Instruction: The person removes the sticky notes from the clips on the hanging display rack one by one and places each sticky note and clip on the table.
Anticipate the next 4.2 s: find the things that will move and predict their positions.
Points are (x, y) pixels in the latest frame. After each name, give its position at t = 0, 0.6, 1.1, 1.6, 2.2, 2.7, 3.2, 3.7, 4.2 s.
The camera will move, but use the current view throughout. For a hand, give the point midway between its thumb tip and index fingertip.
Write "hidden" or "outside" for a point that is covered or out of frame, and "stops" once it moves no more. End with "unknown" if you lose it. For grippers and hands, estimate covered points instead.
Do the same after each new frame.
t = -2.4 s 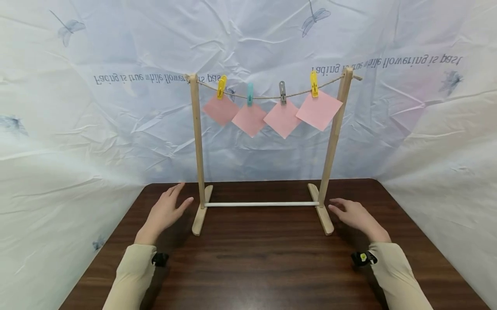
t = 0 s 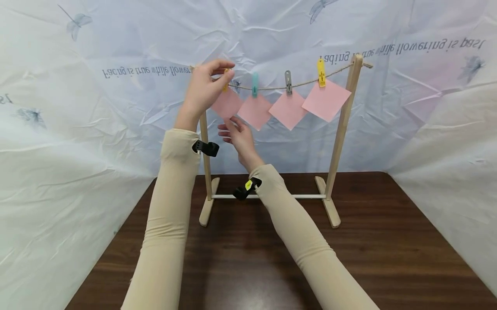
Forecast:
yellow clothespin: (226, 84) (226, 81) (225, 83) (225, 81) (220, 69) (220, 67) (210, 67) (177, 79) (161, 104)
pink sticky note: (227, 104) (227, 104) (225, 106) (225, 104) (223, 104) (224, 108) (228, 113) (250, 128) (291, 136)
left hand: (235, 65) (232, 68) (229, 74) (228, 71) (220, 56) (217, 57) (208, 58) (174, 71) (158, 97)
right hand: (225, 116) (225, 120) (225, 122) (224, 121) (224, 121) (225, 125) (230, 131) (251, 141) (290, 149)

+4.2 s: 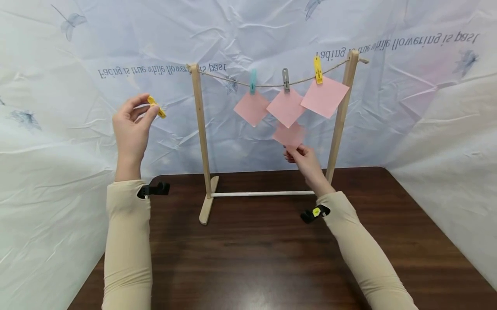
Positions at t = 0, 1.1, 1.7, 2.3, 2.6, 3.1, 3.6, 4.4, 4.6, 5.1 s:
yellow clothespin: (157, 107) (178, 174) (189, 195) (195, 200) (195, 201) stops
pink sticky note: (289, 134) (345, 170) (341, 186) (342, 194) (340, 195) (340, 195) (342, 197) stops
left hand: (153, 100) (176, 171) (189, 192) (194, 198) (196, 199) stops
right hand: (289, 147) (354, 189) (355, 203) (360, 212) (360, 212) (358, 213) (361, 212) (363, 212) stops

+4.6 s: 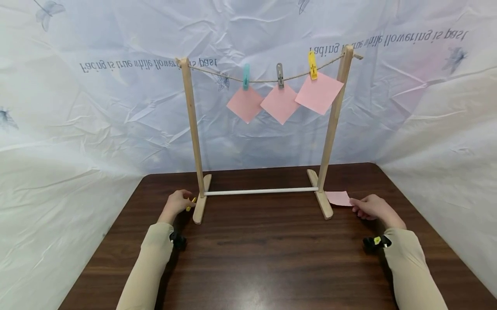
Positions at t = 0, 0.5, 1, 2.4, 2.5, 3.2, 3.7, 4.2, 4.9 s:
left hand: (192, 200) (190, 201) (188, 189) (210, 117) (212, 110) (231, 58) (247, 57) (254, 67) (248, 70)
right hand: (358, 209) (359, 208) (347, 190) (289, 125) (286, 122) (262, 118) (251, 123) stops

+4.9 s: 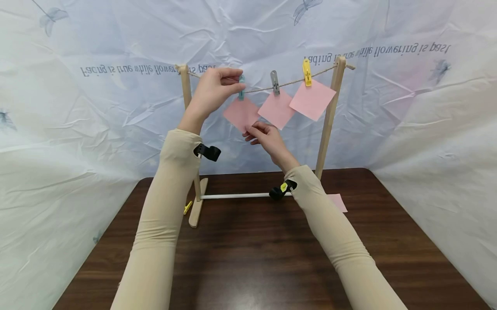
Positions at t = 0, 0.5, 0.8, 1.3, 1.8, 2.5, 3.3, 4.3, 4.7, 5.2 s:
light blue clothespin: (241, 88) (241, 88) (241, 84) (236, 69) (220, 62) (161, 80) (154, 129) (155, 175) (159, 185) (164, 196)
pink sticky note: (241, 115) (242, 115) (242, 114) (244, 116) (243, 125) (279, 129) (347, 135) (367, 171) (367, 185) (362, 193)
left hand: (246, 77) (245, 78) (243, 73) (235, 55) (217, 49) (157, 67) (153, 123) (153, 174) (157, 185) (161, 196)
right hand: (247, 129) (247, 130) (247, 131) (249, 132) (248, 140) (283, 143) (358, 149) (380, 179) (386, 190) (381, 197)

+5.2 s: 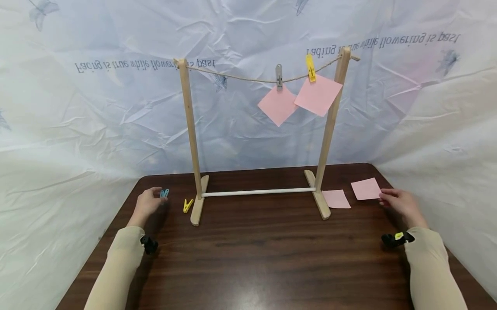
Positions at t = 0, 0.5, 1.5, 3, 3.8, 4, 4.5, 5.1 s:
light blue clothespin: (165, 195) (168, 198) (171, 203) stops
pink sticky note: (367, 189) (360, 191) (358, 196) (379, 201) stops
left hand: (162, 194) (166, 200) (169, 202) (182, 186) (191, 156) (189, 145) (207, 118) (240, 73)
right hand: (386, 193) (384, 197) (382, 202) (365, 185) (338, 169) (334, 164) (317, 141) (297, 122)

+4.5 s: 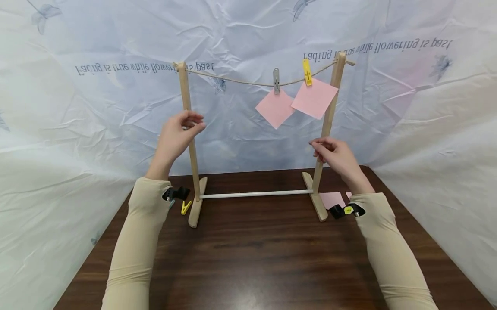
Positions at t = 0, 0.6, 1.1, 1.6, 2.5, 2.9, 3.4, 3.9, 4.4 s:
gray clothespin: (276, 81) (276, 81) (276, 81) (275, 85) (275, 86) (275, 87) (275, 88) (275, 78) (271, 62)
left hand: (205, 120) (238, 76) (266, 67) (279, 65) (280, 74) (280, 73) (281, 74) (279, 64) (272, 47)
right hand: (314, 143) (294, 124) (281, 124) (280, 128) stops

